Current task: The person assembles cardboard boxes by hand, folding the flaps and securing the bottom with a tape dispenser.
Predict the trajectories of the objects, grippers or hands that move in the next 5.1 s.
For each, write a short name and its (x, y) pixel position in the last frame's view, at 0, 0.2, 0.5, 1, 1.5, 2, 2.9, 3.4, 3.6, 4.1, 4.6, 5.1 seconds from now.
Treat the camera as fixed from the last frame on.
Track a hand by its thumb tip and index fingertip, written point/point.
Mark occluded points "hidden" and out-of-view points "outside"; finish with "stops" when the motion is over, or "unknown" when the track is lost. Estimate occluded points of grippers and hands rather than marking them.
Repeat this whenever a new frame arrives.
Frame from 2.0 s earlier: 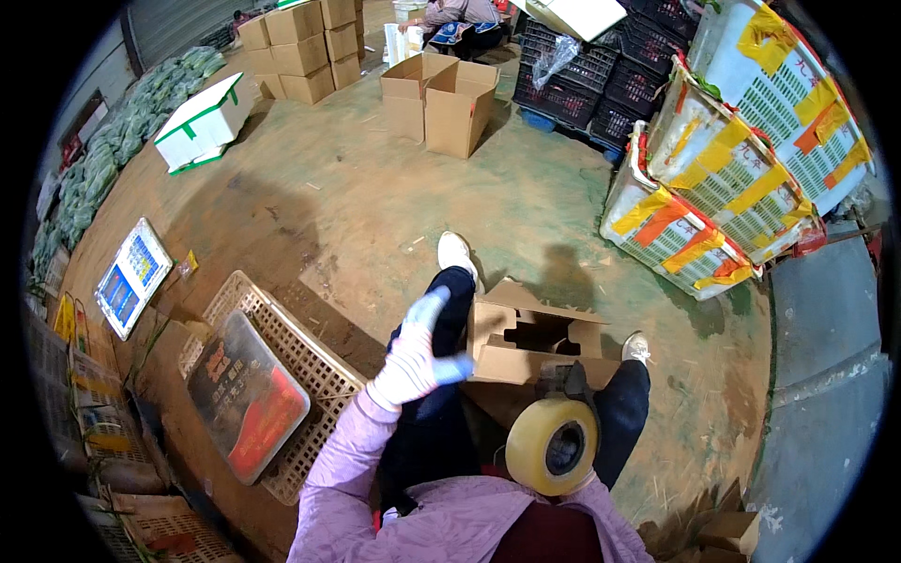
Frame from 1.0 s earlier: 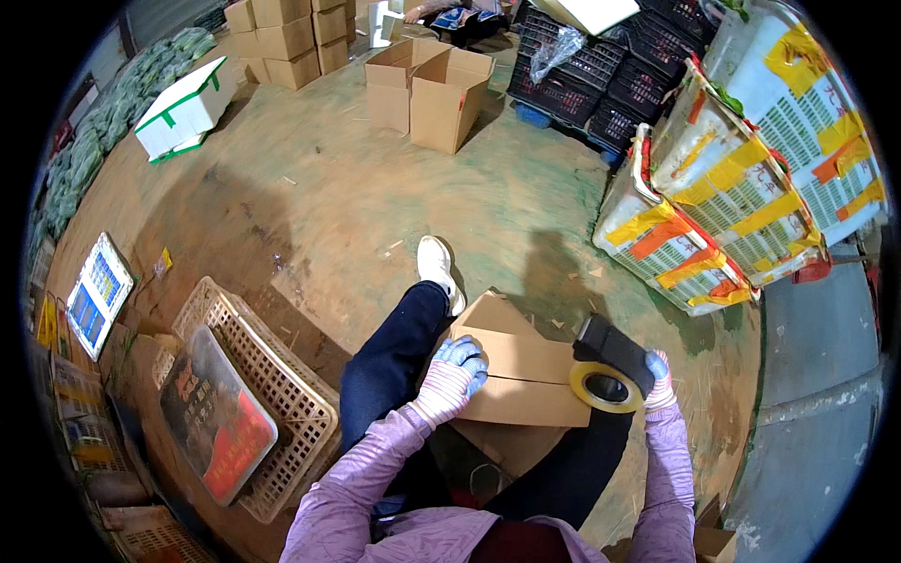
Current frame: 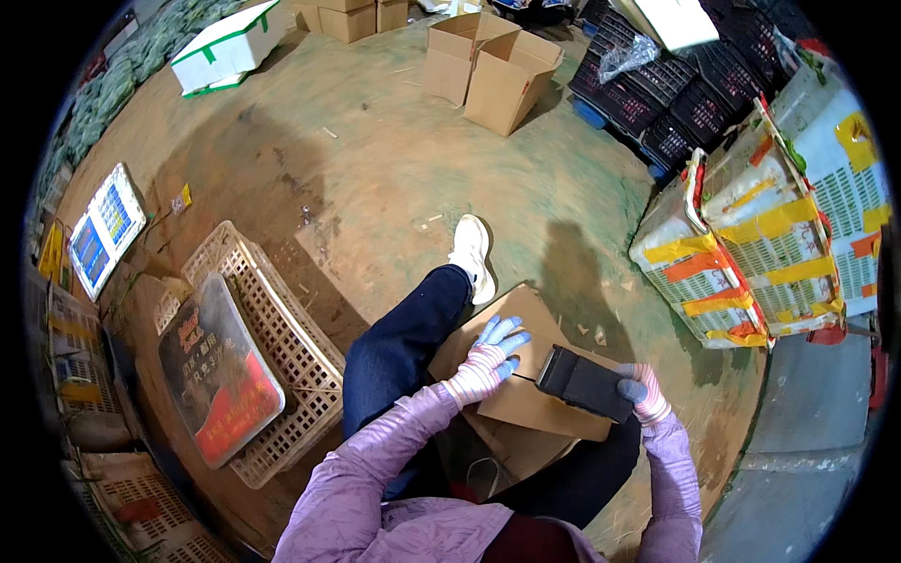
black tape dispenser with clear tape roll: (584, 384) (584, 386) (582, 387) (600, 386) (581, 385) (579, 389) (571, 387) (566, 389) (567, 391) (570, 385) (619, 399) (623, 407)
brown cardboard box: (538, 388) (531, 383) (542, 388) (543, 383) (535, 388) (541, 392) (541, 392) (533, 389) (532, 390) (540, 397) (557, 389) (572, 390)
left hand: (515, 360)/(524, 333) (483, 331)/(493, 325) (512, 338)/(525, 356) (510, 343)/(513, 325) (507, 343)/(510, 325) (516, 339)/(529, 374) (445, 335)/(448, 337) (484, 364)/(473, 360) (477, 366)/(457, 353) (503, 418)/(531, 339) (499, 417)/(533, 341) (513, 424)/(554, 359)
right hand: (619, 386)/(606, 380) (618, 389)/(607, 386) (617, 387)/(609, 384) (632, 385)/(624, 380) (619, 383)/(609, 381) (613, 387)/(606, 381) (604, 390)/(596, 390) (599, 388)/(595, 391) (603, 389)/(597, 392) (602, 381)/(597, 385) (644, 397)/(642, 396) (651, 406)/(647, 406)

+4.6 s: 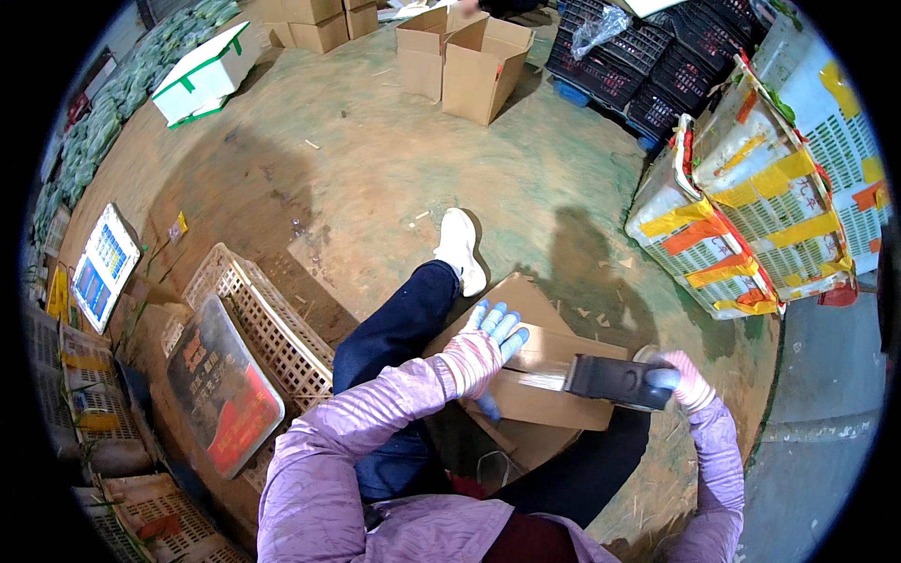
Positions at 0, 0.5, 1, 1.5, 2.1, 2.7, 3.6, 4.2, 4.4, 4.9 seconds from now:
black tape dispenser with clear tape roll: (617, 381) (624, 389) (688, 403) (629, 388) (621, 393) (591, 390) (589, 397) stops
brown cardboard box: (542, 377) (559, 377) (582, 376) (608, 376) (581, 363) (656, 392) (524, 349) (800, 477) hidden hidden
brown cardboard box: (515, 359) (515, 359) (515, 359) (515, 359) (515, 359) (515, 359) (515, 359) (515, 359) (515, 359) (494, 365)
left hand: (492, 409)/(520, 328) (507, 415)/(544, 346) (500, 414)/(534, 345) (493, 417)/(532, 353) (592, 426)/(585, 402) (533, 344)/(537, 316) (395, 297)/(391, 277) (523, 297)/(543, 281) (499, 305)/(498, 311) (455, 351)/(435, 331)
right hand: (642, 378)/(642, 376) (651, 387)/(648, 387) (708, 405)/(710, 403) (640, 386)/(654, 381) (618, 371)/(628, 380) (582, 368)/(588, 370) (546, 366)/(536, 364) (751, 542)/(752, 543) unknown

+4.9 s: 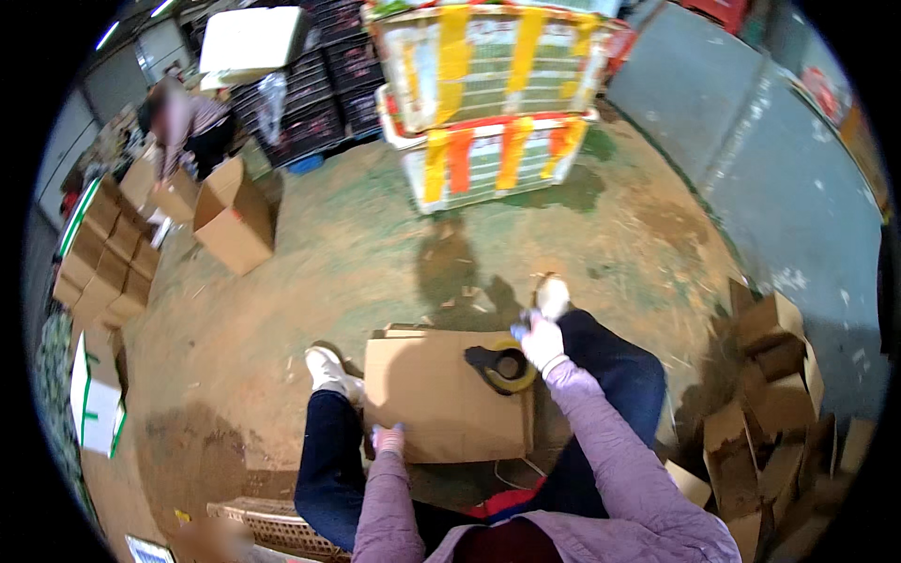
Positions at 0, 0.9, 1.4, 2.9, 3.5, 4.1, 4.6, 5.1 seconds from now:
black tape dispenser with clear tape roll: (503, 366) (511, 353) hidden (521, 378) stops
brown cardboard box: (445, 398) (424, 381) (405, 378) (431, 375) (423, 384) (453, 396) stops
left hand: (402, 422)/(379, 423) (355, 418)/(347, 422) (347, 444)/(349, 442) (395, 387)/(373, 370) (425, 417)/(407, 415) (440, 411)/(417, 390) (442, 406)/(423, 385) (452, 383)/(423, 371)
right hand: (516, 330)/(527, 319) (504, 384)/(519, 367) (487, 343)/(508, 336) (458, 380)/(465, 367) (413, 392)/(418, 346) (438, 382)/(452, 351) (441, 354)/(450, 327) (445, 357)/(448, 327)

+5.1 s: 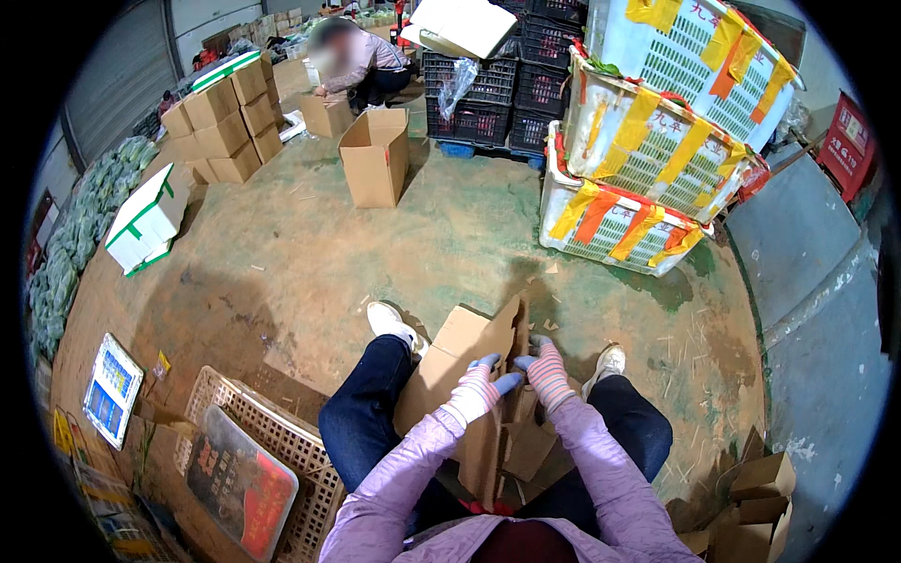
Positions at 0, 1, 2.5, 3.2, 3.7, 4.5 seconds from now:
brown cardboard box: (500, 401) (490, 399) (478, 385) (472, 386) (486, 387) (490, 386)
left hand: (517, 379)/(494, 361) (497, 346)/(489, 339) (471, 419)/(443, 398) (486, 429)/(493, 406) (442, 377)/(432, 351) (462, 439)/(465, 373)
right hand: (516, 360)/(529, 338) (550, 376)/(564, 372) (537, 393)/(544, 382) (509, 372)/(495, 357) (544, 348)/(543, 334) (536, 355)/(540, 336)

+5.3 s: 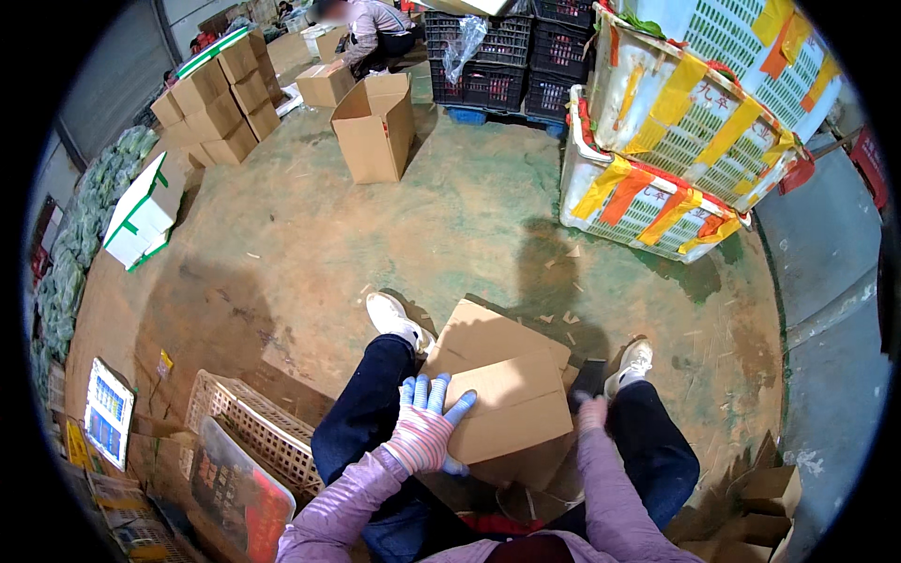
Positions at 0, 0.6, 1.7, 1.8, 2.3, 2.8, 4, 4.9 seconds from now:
black tape dispenser with clear tape roll: (588, 383) (564, 368) (525, 392) (526, 389) (526, 398) (519, 401) (506, 407) (509, 400)
brown cardboard box: (504, 408) (494, 406) (461, 416) (461, 416) (461, 416) (461, 416) (492, 402) (477, 415)
left hand: (456, 468)/(463, 397) (462, 464)/(467, 394) (490, 424)/(499, 395) (488, 424)/(504, 392) (491, 396)/(499, 390) (436, 400)/(434, 400) (429, 410)/(404, 401) (471, 456)/(452, 382)
right hand: (574, 396)/(579, 399) (588, 356)/(586, 369) (567, 365)/(566, 364) (568, 363)/(567, 362) (567, 370)/(563, 370) (560, 382)/(557, 379) (539, 382)/(540, 382) (536, 377)/(539, 377)

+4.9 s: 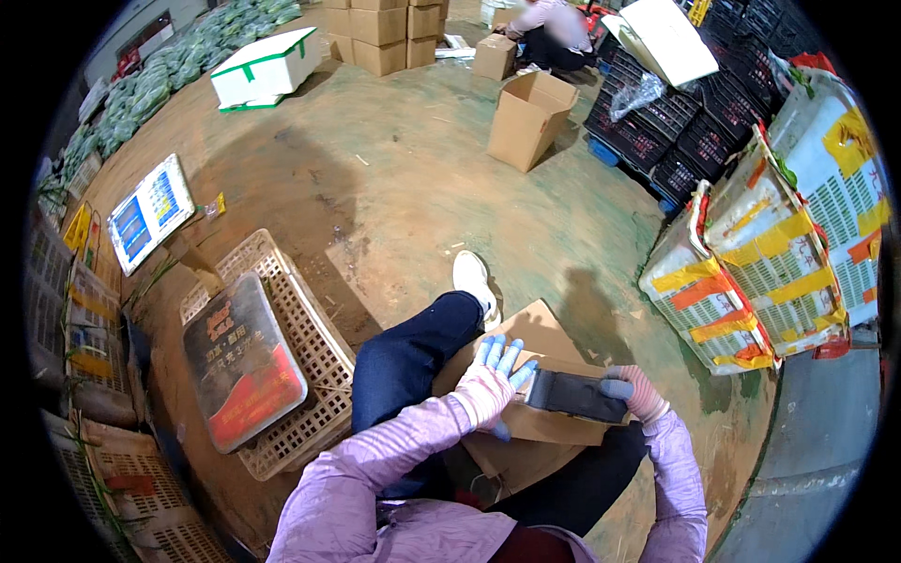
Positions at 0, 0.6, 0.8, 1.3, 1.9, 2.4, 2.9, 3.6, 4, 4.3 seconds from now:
black tape dispenser with clear tape roll: (577, 396) (627, 410) (637, 418) (651, 422) (601, 410) (598, 415) stops
brown cardboard box: (538, 397) (547, 399) (547, 399) (548, 399) (562, 396) (564, 395) (534, 390) (501, 378) (762, 465) hidden
left hand: (506, 431)/(528, 361) (498, 433)/(527, 369) (498, 434)/(525, 369) (520, 438)/(552, 378) (519, 443)/(549, 406) (514, 442)/(544, 407) (567, 446)/(589, 411) (429, 318)/(423, 298) (476, 329)/(477, 320) (497, 347)/(503, 345)
right hand: (603, 389)/(599, 392) (650, 414)/(648, 404) (657, 419)/(660, 414) (670, 421)/(673, 415) (613, 393)/(621, 397) (596, 390)/(594, 398) (582, 385)/(566, 381) (560, 393)/(546, 387) (748, 530)/(751, 525) unknown

